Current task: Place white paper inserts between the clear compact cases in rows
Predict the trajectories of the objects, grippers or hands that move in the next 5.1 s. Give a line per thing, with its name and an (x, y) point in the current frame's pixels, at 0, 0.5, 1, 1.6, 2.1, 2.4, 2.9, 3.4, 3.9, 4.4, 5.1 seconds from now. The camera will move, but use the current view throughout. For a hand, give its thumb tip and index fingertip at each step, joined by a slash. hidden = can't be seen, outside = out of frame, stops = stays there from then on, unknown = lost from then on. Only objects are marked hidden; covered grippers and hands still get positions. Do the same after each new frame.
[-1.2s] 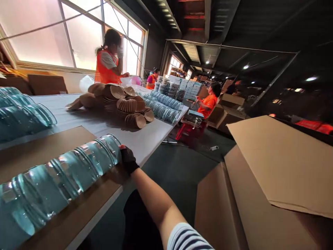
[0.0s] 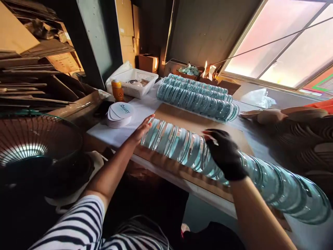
row of clear compact cases: (211, 158) (195, 152) (190, 152) (201, 156) (206, 158) (208, 159) (212, 161) (207, 156) (214, 160) (212, 159) (217, 161)
left hand: (148, 120)/(153, 114) (152, 125)/(155, 117) stops
right hand: (210, 136)/(203, 134) (158, 110)/(162, 118) unknown

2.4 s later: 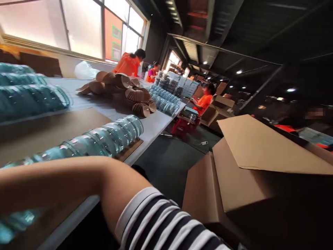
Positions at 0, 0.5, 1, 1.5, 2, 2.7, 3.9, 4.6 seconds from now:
row of clear compact cases: (48, 178) (60, 170) (54, 170) (63, 167) (66, 164) (71, 162) (78, 158) (61, 170)

